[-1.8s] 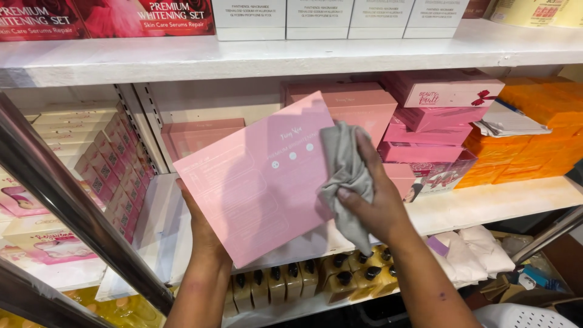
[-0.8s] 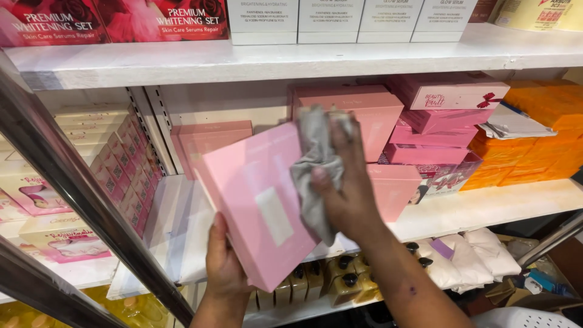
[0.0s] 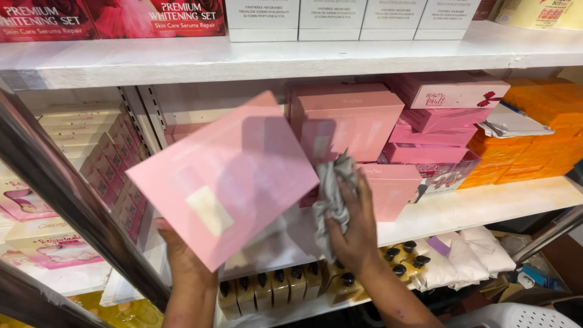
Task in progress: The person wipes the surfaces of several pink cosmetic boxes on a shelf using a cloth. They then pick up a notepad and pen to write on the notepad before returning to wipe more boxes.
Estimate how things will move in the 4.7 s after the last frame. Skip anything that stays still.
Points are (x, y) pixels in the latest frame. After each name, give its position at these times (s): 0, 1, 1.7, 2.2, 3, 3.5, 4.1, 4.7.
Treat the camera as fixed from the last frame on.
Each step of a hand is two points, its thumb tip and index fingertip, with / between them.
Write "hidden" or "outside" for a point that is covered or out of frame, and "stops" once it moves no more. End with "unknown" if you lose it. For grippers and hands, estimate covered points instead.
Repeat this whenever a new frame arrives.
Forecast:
grey cleaning cloth: (333, 200) (276, 244) (276, 244) (282, 236) (435, 173) (403, 194) (342, 236) (355, 229)
pink cosmetic box: (223, 178) (223, 180) (204, 155) (214, 158) stops
pink cosmetic box: (392, 191) (392, 191) (392, 191) (392, 191) (442, 174) (400, 208) (351, 204) (354, 197)
left hand: (156, 225)/(180, 177) (201, 190)/(185, 181) (204, 162)/(162, 156) (204, 177)/(165, 176) (345, 213)/(320, 190) (335, 235)/(322, 205) (270, 218)/(298, 213) (269, 193)/(296, 196)
right hand: (332, 212)/(342, 176) (261, 211)/(274, 169) (228, 191)/(248, 148) (279, 268)/(261, 217) (411, 180)/(417, 153) (341, 221)/(343, 191) (300, 288)/(298, 246) (307, 277)/(300, 236)

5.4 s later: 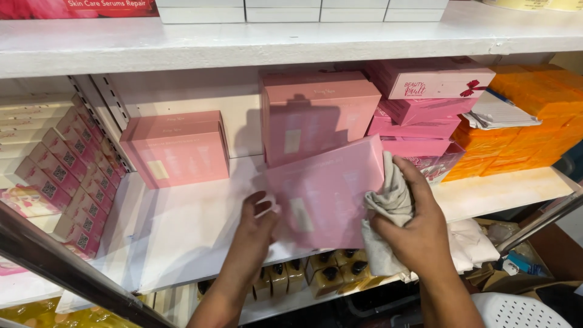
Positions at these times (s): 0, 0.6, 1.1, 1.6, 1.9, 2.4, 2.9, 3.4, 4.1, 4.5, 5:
grey cleaning cloth: (390, 210) (324, 204) (259, 243) (278, 268) (338, 231) (353, 200) (267, 227) (317, 206) (318, 201) stops
pink cosmetic box: (326, 196) (284, 238) (304, 241) (262, 220) (296, 218) (295, 234) (275, 214) (237, 222) (187, 166) (176, 110) (179, 120)
left hand: (277, 205)/(265, 194) (238, 219)/(278, 205) (228, 226)/(262, 209) (232, 217)/(259, 204) (248, 234)/(273, 195) (229, 221)/(273, 213) (220, 225)/(243, 212) (197, 221)/(189, 203) (133, 179)/(126, 167) (155, 94)/(94, 74) (151, 77)/(96, 55)
right hand: (374, 217)/(397, 159) (329, 193)/(345, 163) (254, 268)/(252, 217) (279, 268)/(291, 224) (314, 247)/(341, 182) (342, 198)/(358, 166) (236, 295)/(220, 253) (306, 229)/(319, 186) (246, 192)/(267, 150) (217, 129)/(243, 83) (197, 125)/(199, 109)

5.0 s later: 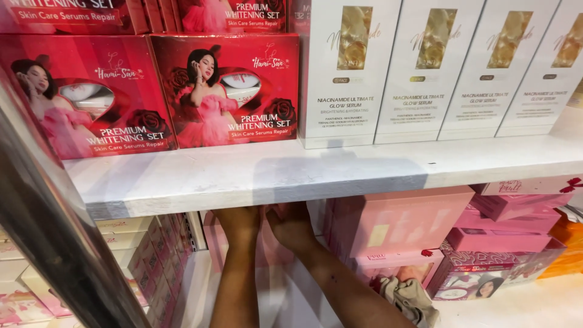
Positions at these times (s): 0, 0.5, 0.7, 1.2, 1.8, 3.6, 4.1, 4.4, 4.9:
grey cleaning cloth: (408, 299) (408, 299) (408, 299) (399, 303) (514, 265) outside (408, 265) (400, 275) (470, 319)
pink cosmetic box: (262, 211) (264, 208) (249, 200) (262, 191) stops
pink cosmetic box: (408, 221) (408, 221) (408, 221) (422, 214) (495, 286) (456, 321) (452, 314) (450, 310) (447, 304)
left hand: (240, 170)/(198, 154) (252, 188)/(217, 169) (269, 195)/(224, 176) (376, 225)/(340, 201) (406, 286)/(364, 271) outside/(373, 279) unknown
right hand: (268, 209)/(271, 194) (279, 265)/(284, 216) (314, 282)/(323, 240) outside/(396, 280) (530, 304)/(548, 244) outside (429, 305)/(421, 243) outside/(411, 269) outside/(497, 266)

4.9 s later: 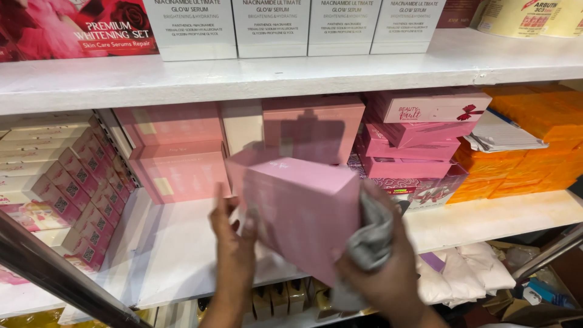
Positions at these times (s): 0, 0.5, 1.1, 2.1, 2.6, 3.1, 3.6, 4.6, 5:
grey cleaning cloth: (370, 239) (380, 189) (329, 226) (350, 229) (350, 229) (350, 229) (350, 229) (326, 239) (367, 226)
pink cosmetic box: (299, 214) (303, 216) (309, 200) (248, 218) (195, 144) (186, 143) (192, 146) (186, 133) (186, 133)
pink cosmetic box: (312, 130) (312, 130) (312, 130) (312, 130) (312, 130) (312, 130) (312, 130) (341, 138) (339, 167)
left hand: (249, 219)/(234, 188) (251, 223)/(261, 205) (243, 228)/(270, 207) (181, 224)/(185, 211) (180, 141)/(117, 126) (150, 112)/(101, 99) (151, 121)/(120, 111) (315, 156)/(273, 134) (311, 189)/(276, 177)
right hand: (330, 257)/(368, 186) (382, 185)/(390, 161) (258, 268)/(273, 214) (288, 235)/(313, 190) (230, 171)/(251, 124) (226, 174)/(231, 132) (246, 186)/(249, 145) (343, 265)/(337, 225) (395, 241)/(398, 204)

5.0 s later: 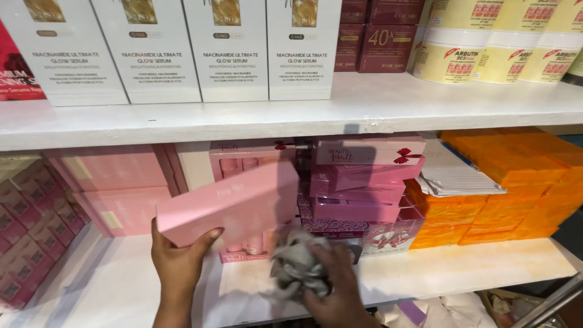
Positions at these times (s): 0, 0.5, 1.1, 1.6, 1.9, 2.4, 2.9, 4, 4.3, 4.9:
grey cleaning cloth: (299, 266) (242, 261) (246, 275) (340, 235) (310, 259) (286, 203) (251, 226) (313, 249) (313, 234) (209, 244)
pink cosmetic box: (230, 208) (260, 234) (238, 237) (250, 247) (230, 214) (222, 258) (188, 252) (230, 237) (225, 235) (273, 247)
left hand: (217, 228)/(185, 213) (194, 252)/(209, 242) (171, 247)/(192, 245) (175, 244)/(203, 230) (218, 284)/(200, 226) (146, 287)/(199, 244) (100, 277)/(156, 235) (162, 244)/(138, 224) (157, 257)/(186, 241) (184, 276)/(196, 258)
right hand: (310, 287)/(312, 246) (218, 323)/(219, 273) (235, 311)/(225, 281) (310, 262)/(341, 194) (272, 281)/(304, 258) (262, 227)/(295, 182) (232, 255)/(244, 210) (286, 282)/(317, 226) (297, 260)/(311, 218) (193, 277)/(189, 229)

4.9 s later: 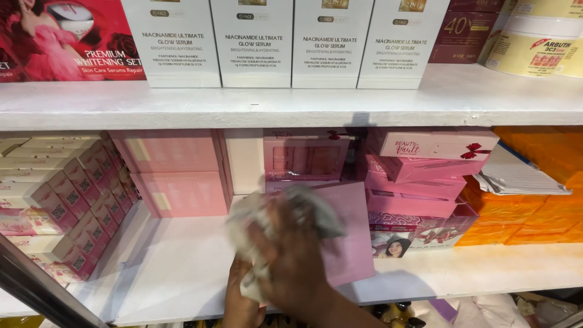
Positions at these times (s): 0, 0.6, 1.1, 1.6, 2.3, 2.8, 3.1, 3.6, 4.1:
grey cleaning cloth: (278, 228) (320, 255) (322, 262) stops
pink cosmetic box: (323, 235) (226, 213) (202, 221) (190, 215) (180, 206) stops
white paper notepad: (517, 175) (517, 175) (517, 175) (517, 175) (517, 175) (517, 175) (517, 175) (517, 175) (506, 157)
left hand: (243, 258)/(250, 242) (181, 237)/(182, 217) (152, 236)/(156, 223) (167, 216)/(138, 209) (169, 202)/(119, 204) (264, 201)/(232, 173) (389, 223)/(376, 196) (515, 200)/(493, 172) (506, 181)/(493, 164)
right hand: (264, 258)/(266, 212) (298, 284)/(313, 237) (234, 286)/(245, 235) (201, 271)/(214, 228) (207, 256)/(218, 216) (327, 219)/(332, 192) (471, 199)/(486, 179) (518, 153)/(516, 146) (535, 164)/(523, 152)

